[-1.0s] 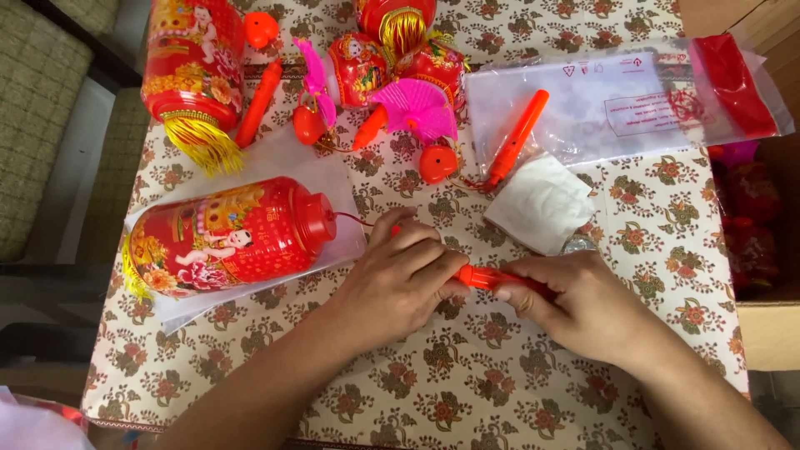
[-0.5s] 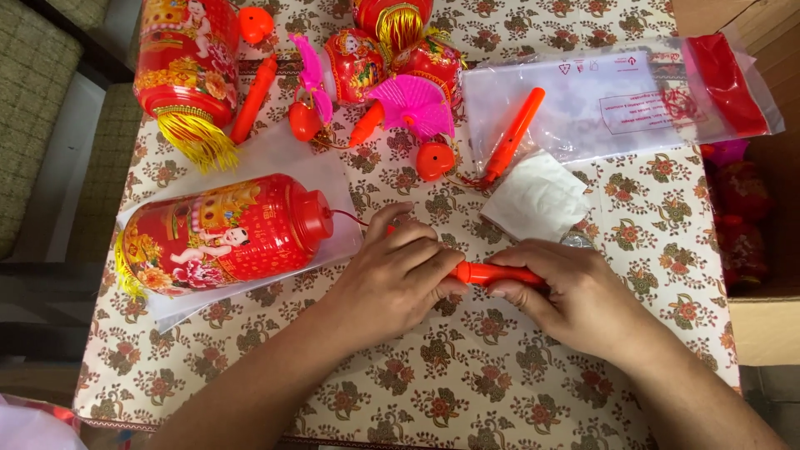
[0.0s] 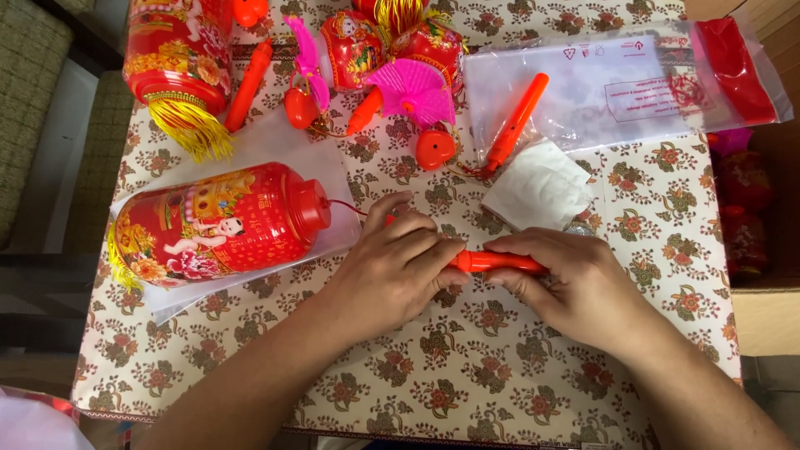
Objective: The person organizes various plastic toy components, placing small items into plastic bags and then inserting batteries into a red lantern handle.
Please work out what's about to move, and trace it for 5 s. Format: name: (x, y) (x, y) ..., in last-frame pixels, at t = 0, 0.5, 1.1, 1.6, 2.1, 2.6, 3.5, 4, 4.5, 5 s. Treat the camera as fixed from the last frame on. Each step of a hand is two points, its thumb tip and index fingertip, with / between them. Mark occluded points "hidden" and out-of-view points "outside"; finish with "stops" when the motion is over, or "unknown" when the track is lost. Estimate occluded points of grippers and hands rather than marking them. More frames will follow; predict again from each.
red lantern handle tube: (510, 262) (514, 265) (511, 263) (514, 271) (521, 254) (506, 266) (624, 212) (542, 221) (526, 230) (503, 241)
red handle end cap: (460, 261) (463, 262) (461, 263) (464, 268) (441, 281) stops
pair of blue and white batteries: hidden hidden hidden hidden (478, 252) (444, 262) (440, 211) (456, 185) stops
left hand: (468, 280)/(460, 249) (469, 279)/(466, 250) (463, 283)/(459, 260) (466, 286)/(463, 264) (473, 272)/(465, 209) (441, 217)/(493, 245) (446, 222)/(444, 198) (420, 194)/(455, 177) (447, 194)/(470, 184) (456, 197)/(472, 186)
right hand: (495, 285)/(489, 249) (494, 279)/(492, 251) (483, 282)/(482, 250) (484, 283)/(480, 260) (497, 265)/(501, 241) (499, 286)/(490, 256) (596, 241)/(611, 195) (525, 236)/(529, 205) (514, 245)/(511, 214) (495, 251)/(491, 235)

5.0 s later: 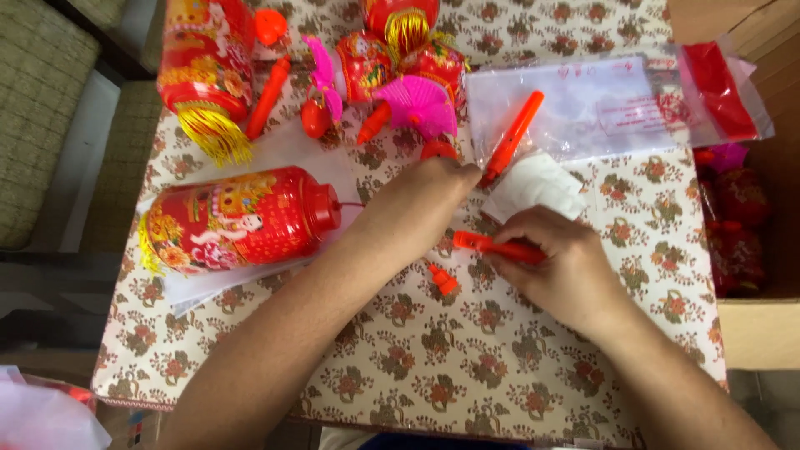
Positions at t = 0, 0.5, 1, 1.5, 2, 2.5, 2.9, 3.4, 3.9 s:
red lantern handle tube: (500, 247) (490, 253) (489, 239) (512, 228) (505, 266) (511, 264) (505, 260) (516, 264) (515, 261)
red handle end cap: (444, 280) (444, 280) (444, 280) (444, 280) (448, 261) (456, 261) stops
left hand: (456, 206)/(471, 196) (411, 209)/(450, 187) (416, 211)/(454, 177) (410, 239)/(455, 233) (446, 283)/(453, 260) (452, 283)/(461, 253) (454, 278)/(465, 252) stops
right hand: (492, 257)/(489, 242) (480, 266)/(483, 247) (492, 252)/(478, 218) (512, 241)/(506, 210) (503, 284)/(487, 258) (505, 280)/(491, 255) (513, 267)/(503, 247) (509, 283)/(503, 243) (516, 272)/(513, 254)

